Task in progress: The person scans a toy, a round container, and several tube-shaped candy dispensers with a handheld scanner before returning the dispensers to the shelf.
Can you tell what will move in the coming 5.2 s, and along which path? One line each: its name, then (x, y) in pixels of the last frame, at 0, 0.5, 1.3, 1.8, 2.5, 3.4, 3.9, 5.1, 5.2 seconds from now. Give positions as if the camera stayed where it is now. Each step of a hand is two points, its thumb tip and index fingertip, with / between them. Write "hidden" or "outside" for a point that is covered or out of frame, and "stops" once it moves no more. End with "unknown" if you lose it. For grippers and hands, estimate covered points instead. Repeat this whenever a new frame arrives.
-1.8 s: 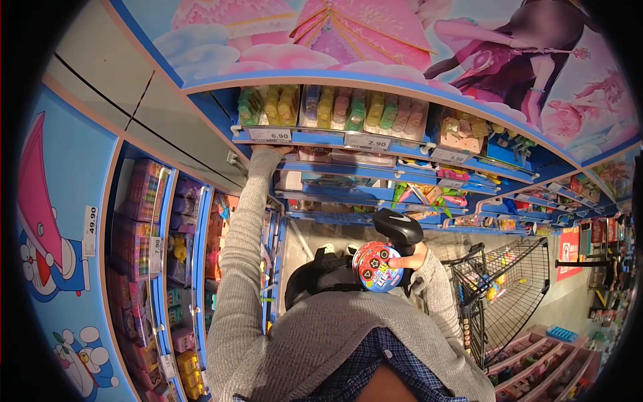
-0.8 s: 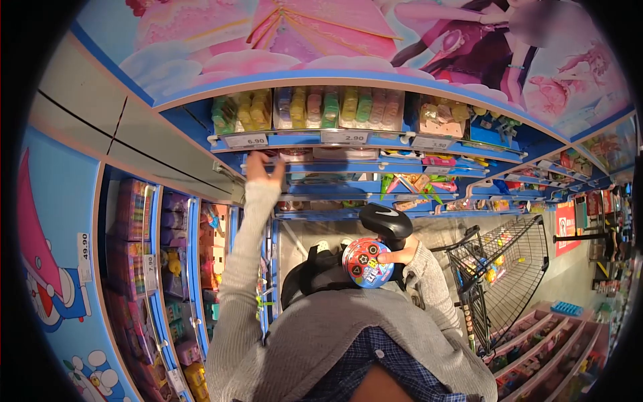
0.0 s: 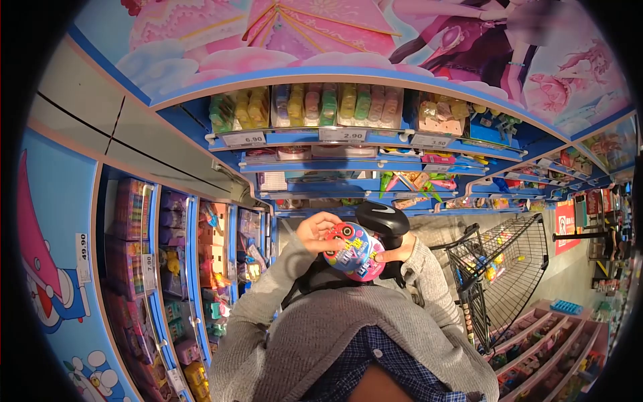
black handheld barcode scanner: (384, 221) (385, 221) (393, 226) (391, 225) (391, 225) (391, 222) (398, 228) (396, 219) (400, 217)
round blue and red container: (347, 246) (307, 195) (284, 155) (294, 154) (296, 154) (317, 152) hidden (329, 152) (329, 152)
round pink and red container: (370, 261) (364, 260) (370, 263) (367, 262) (368, 261) (369, 260) (374, 263) (367, 247) (358, 227)
left hand: (342, 248)/(342, 226) (297, 190)/(296, 180) (286, 153)/(279, 149) (281, 153)/(278, 147) (286, 152)/(283, 144) (309, 153)/(304, 142) (322, 156)/(323, 146) (361, 246)/(373, 211) (350, 228)/(358, 194)
right hand: (377, 263)/(369, 224) (379, 263)/(370, 226) (385, 267)/(379, 230) (383, 265)/(377, 231) (383, 264)/(377, 228) (383, 262)/(377, 227) (388, 266)/(386, 234) (385, 255)/(381, 223) (390, 248)/(387, 230)

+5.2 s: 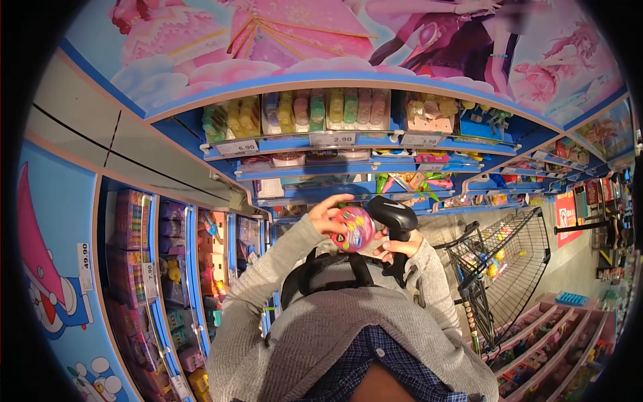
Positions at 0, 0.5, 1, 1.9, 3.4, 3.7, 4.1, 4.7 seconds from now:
black handheld barcode scanner: (394, 217) (395, 217) (395, 217) (393, 220) (349, 227) (328, 228) (294, 249) (349, 311)
round pink and red container: (352, 229) (315, 199) (289, 168) (286, 159) (277, 162) stops
black wire shopping cart: (498, 266) (498, 266) (498, 266) (498, 266) (498, 266) (498, 266) (498, 266) (503, 282)
left hand: (344, 231)/(351, 197) (304, 194)/(309, 187) (286, 170)/(283, 161) (280, 156)/(274, 151) (338, 259)/(355, 238) (339, 241)/(345, 235) (307, 262)/(309, 254) (360, 321)/(364, 311)
right hand: (384, 248)/(382, 231) (385, 247)/(385, 233) (386, 247)/(385, 231) (384, 249)/(383, 235) (346, 251)/(348, 240) (352, 272)/(361, 246) (445, 307)/(472, 294) (464, 311)/(469, 307)

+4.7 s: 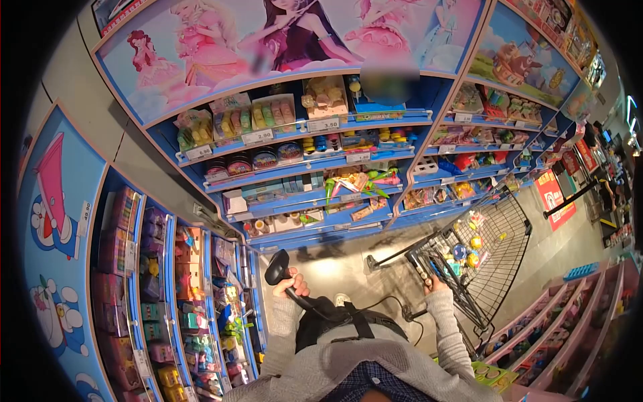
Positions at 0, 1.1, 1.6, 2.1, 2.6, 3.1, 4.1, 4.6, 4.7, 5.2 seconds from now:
black handheld barcode scanner: (278, 269) (246, 357) (235, 373) (296, 385) (371, 364) (373, 338) (491, 244) (488, 242) stops
black wire shopping cart: (474, 256) (431, 265) (413, 265) (425, 260) (442, 262) (442, 262) (417, 263) (412, 263) stops
left hand: (291, 281)/(294, 271) (260, 363)/(259, 355) (243, 381)/(247, 372) (307, 397)/(308, 380) (383, 374)/(379, 356) (398, 346)/(383, 319) (450, 304)/(445, 296) (447, 246)/(444, 245) (447, 239)/(445, 237) (441, 228)/(436, 229)
right hand: (427, 287)/(432, 281) (353, 293)/(363, 269) (330, 287)/(339, 266) (344, 298)/(348, 275) (449, 321)/(446, 321) (454, 313)/(452, 306) (495, 247)/(495, 238) (492, 243)/(492, 236) stops

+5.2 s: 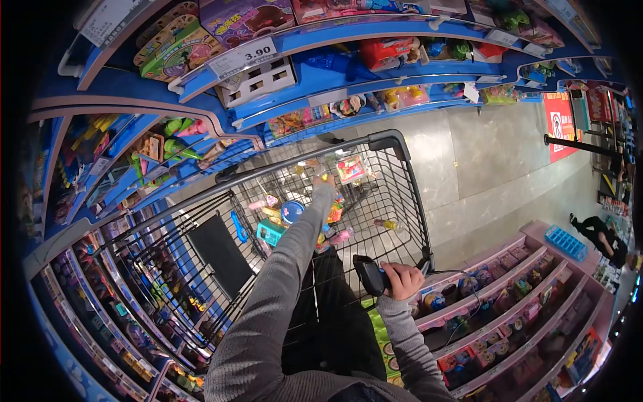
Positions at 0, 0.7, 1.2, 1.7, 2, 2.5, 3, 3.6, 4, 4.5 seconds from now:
black handheld barcode scanner: (371, 275) (369, 274) (367, 274) (369, 275) (368, 274) (366, 273) (364, 273) (362, 267) (342, 283) outside
blue tube candy dispenser: (321, 224) (321, 224) (321, 224) (321, 224) (321, 224) (310, 223) (297, 222) (283, 377) (227, 398) outside
yellow tube candy dispensers: (325, 178) (358, 204) (381, 223) (372, 233) (353, 234) (321, 233) (289, 233) (261, 377) outside outside
left hand: (332, 175)/(326, 174) (312, 175)/(316, 161) (381, 224)/(388, 214) (376, 244)/(375, 234) (331, 243)/(332, 238) (322, 240)/(324, 233) (297, 240)/(293, 225) (269, 387)/(274, 375) outside/(218, 399) outside/(221, 400)
right hand: (382, 279)/(388, 264) (380, 280)/(386, 264) (380, 280)/(384, 263) (383, 279)/(385, 263) (378, 278)/(385, 263) (381, 279)/(381, 262) (373, 278)/(380, 263) (377, 273)/(376, 261) (361, 297)/(357, 285) outside

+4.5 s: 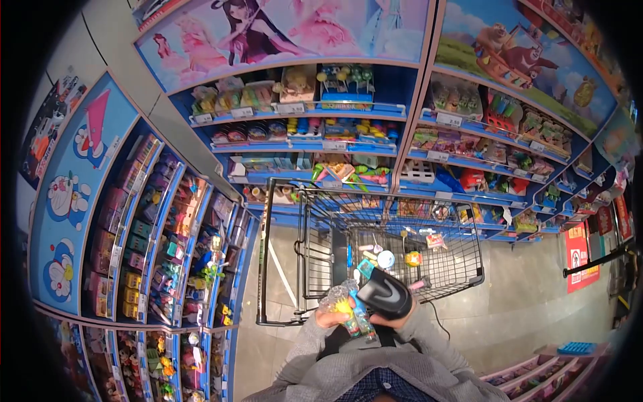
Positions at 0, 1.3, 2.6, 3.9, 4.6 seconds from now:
black handheld barcode scanner: (385, 293) (469, 316) (544, 275) (571, 227) (564, 181)
blue tube candy dispenser: (361, 312) hidden (507, 247) (567, 202) (553, 174)
yellow tube candy dispensers: (345, 310) (437, 318) (490, 252) (556, 206) (537, 180)
left hand: (346, 318)/(351, 304) (445, 303)/(455, 304) (494, 243)/(498, 245) (563, 209)/(556, 201) (540, 179)/(534, 170)
right hand: (371, 322)/(373, 293) (454, 336)/(463, 312) (535, 282)/(536, 278) (568, 237)/(566, 228) (558, 190)/(556, 182)

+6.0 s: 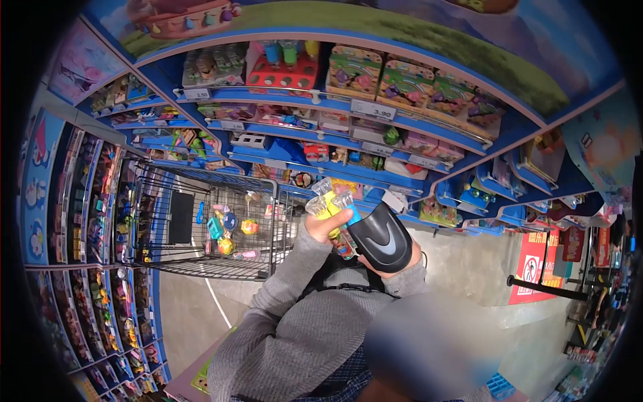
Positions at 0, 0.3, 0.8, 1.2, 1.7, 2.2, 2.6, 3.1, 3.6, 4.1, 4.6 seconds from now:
black handheld barcode scanner: (382, 238) (358, 219) (367, 217) (368, 224) (380, 225) (379, 225) (371, 223) (369, 223) (429, 230) (453, 242) (445, 236)
blue tube candy dispenser: (352, 214) (317, 205) (326, 205) (332, 209) (312, 196) (315, 196) (333, 206) (330, 214) (234, 69) (246, 58) hidden
yellow tube candy dispensers: (332, 211) (293, 198) (301, 201) (310, 210) (292, 204) (294, 202) (310, 208) (296, 200) (210, 86) (225, 65) (222, 64)
left hand: (348, 214)/(343, 193) (302, 191)/(313, 186) (310, 196)/(326, 188) (323, 212)/(330, 197) (308, 202)/(315, 189) (312, 202)/(308, 184) (333, 216)/(329, 199) (317, 208)/(307, 189) (236, 70)/(210, 67) (248, 52)/(225, 53) (244, 58)/(224, 54)
right hand: (363, 258)/(377, 226) (334, 245)/(341, 212) (341, 244)/(349, 210) (338, 256)/(343, 216) (357, 250)/(366, 224) (360, 244)/(368, 221) (347, 249)/(361, 213) (352, 252)/(354, 220) (404, 247)/(408, 227) (428, 251)/(433, 240) (421, 247)/(427, 234)

